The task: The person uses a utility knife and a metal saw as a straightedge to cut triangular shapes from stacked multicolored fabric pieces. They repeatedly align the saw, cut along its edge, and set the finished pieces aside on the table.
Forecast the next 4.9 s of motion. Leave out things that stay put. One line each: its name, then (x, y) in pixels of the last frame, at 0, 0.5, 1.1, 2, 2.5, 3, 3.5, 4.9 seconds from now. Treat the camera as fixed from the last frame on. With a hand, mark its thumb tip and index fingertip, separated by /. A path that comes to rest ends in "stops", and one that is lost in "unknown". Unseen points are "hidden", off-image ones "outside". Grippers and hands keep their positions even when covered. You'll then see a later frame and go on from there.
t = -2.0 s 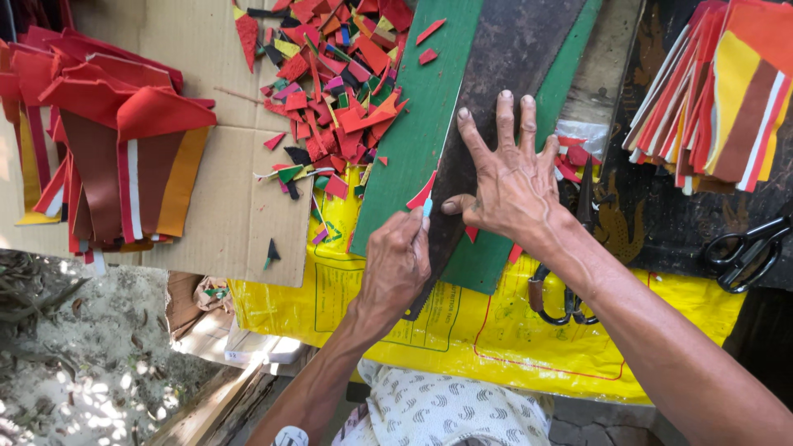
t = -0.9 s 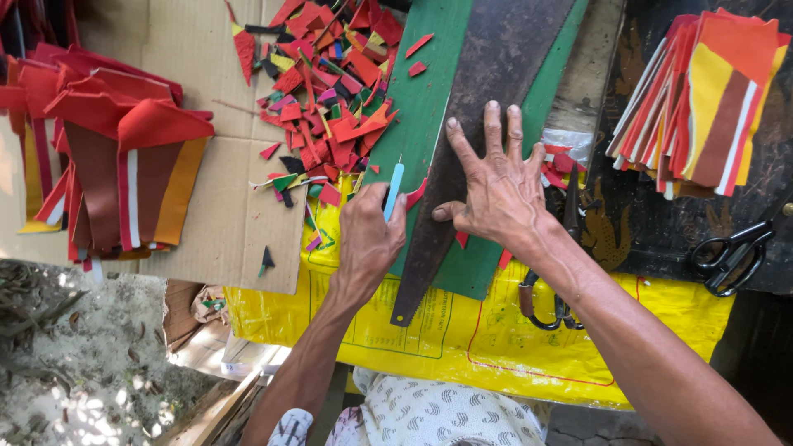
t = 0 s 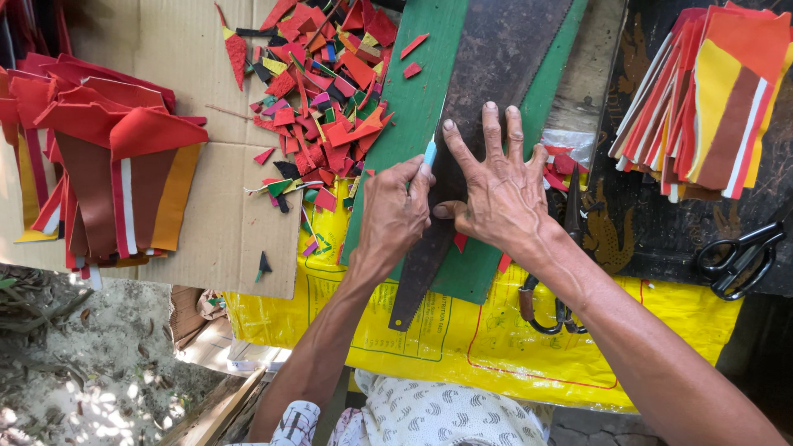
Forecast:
light blue utility knife: (430, 154) (423, 185) (414, 228) (430, 156) (419, 203) (383, 237) (347, 207) (313, 222)
metal saw blade: (482, 111) (482, 111) (482, 111) (482, 111) (482, 111) (482, 111) (476, 106) (458, 95)
left hand: (427, 165)/(433, 173) (418, 197)/(425, 189) (409, 239)/(415, 232) (424, 172)/(428, 181) (413, 231)/(415, 226) (399, 248)/(391, 240) (356, 221)/(343, 228) (340, 245)/(327, 240)
right hand: (442, 216)/(449, 124) (443, 216)/(450, 124) (443, 216)/(451, 124) (442, 215)/(449, 124) (440, 216)/(448, 126) (441, 215)/(449, 125) (438, 206)/(461, 121) (787, 152)/outside

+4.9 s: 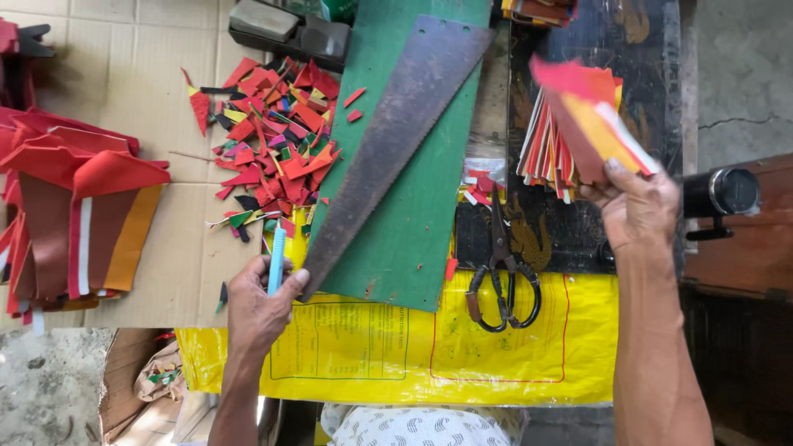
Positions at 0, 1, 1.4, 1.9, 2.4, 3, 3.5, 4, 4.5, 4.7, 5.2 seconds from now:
light blue utility knife: (276, 258) (135, 232) (81, 183) (312, 178) (351, 178) (354, 297) (248, 207) (251, 214) (252, 215) (253, 214) (265, 216)
metal saw blade: (392, 139) (413, 148) (413, 148) (413, 148) (413, 148) (405, 149) (355, 116) (355, 111) (355, 114) stops
striped fabric piece with pointed red top: (595, 118) (578, 121) stops
striped fabric piece with folded red top: (111, 223) (116, 205) (113, 199) (368, 211) (409, 223) (432, 213) (405, 212) (403, 210) (403, 212) (399, 209) (390, 214)
left hand: (303, 277)/(290, 275) (158, 235)/(140, 237) (99, 199)/(77, 200) (345, 191)/(334, 176) (369, 196)/(353, 200) (380, 313)/(372, 317) (280, 219)/(284, 220) (280, 226)/(285, 227) (283, 226)/(287, 226) (284, 226)/(288, 227) (292, 229)/(297, 231)
right hand: (612, 163)/(617, 142) (335, 232)/(342, 183) (383, 241)/(380, 211) (414, 248)/(421, 210) (425, 248)/(443, 218) (453, 227)/(468, 187) (417, 236)/(421, 199) (394, 163)/(415, 148) (396, 165)/(401, 153) (396, 165)/(399, 147) (401, 180)/(387, 157)

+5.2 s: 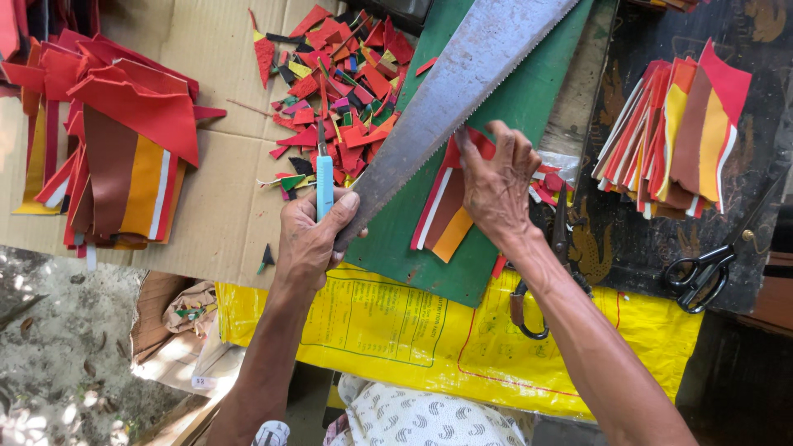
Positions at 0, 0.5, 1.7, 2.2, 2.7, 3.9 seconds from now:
light blue utility knife: (325, 181) (381, 254) (388, 288) (386, 294) stops
metal saw blade: (454, 89) (486, 124) (482, 135) (482, 141) (484, 139) (481, 145)
striped fabric piece with folded red top: (452, 198) (460, 225) (465, 189) stops
left hand: (351, 199)/(355, 201) (402, 267)/(408, 275) (411, 292)/(416, 300) (410, 295)/(414, 302) (412, 293)/(414, 298) (414, 297)/(415, 306)
right hand: (469, 161)/(459, 134) (465, 197)/(474, 167) (509, 162)/(514, 158) (511, 160)/(515, 157) (512, 159)/(520, 143) (453, 207)/(467, 154)

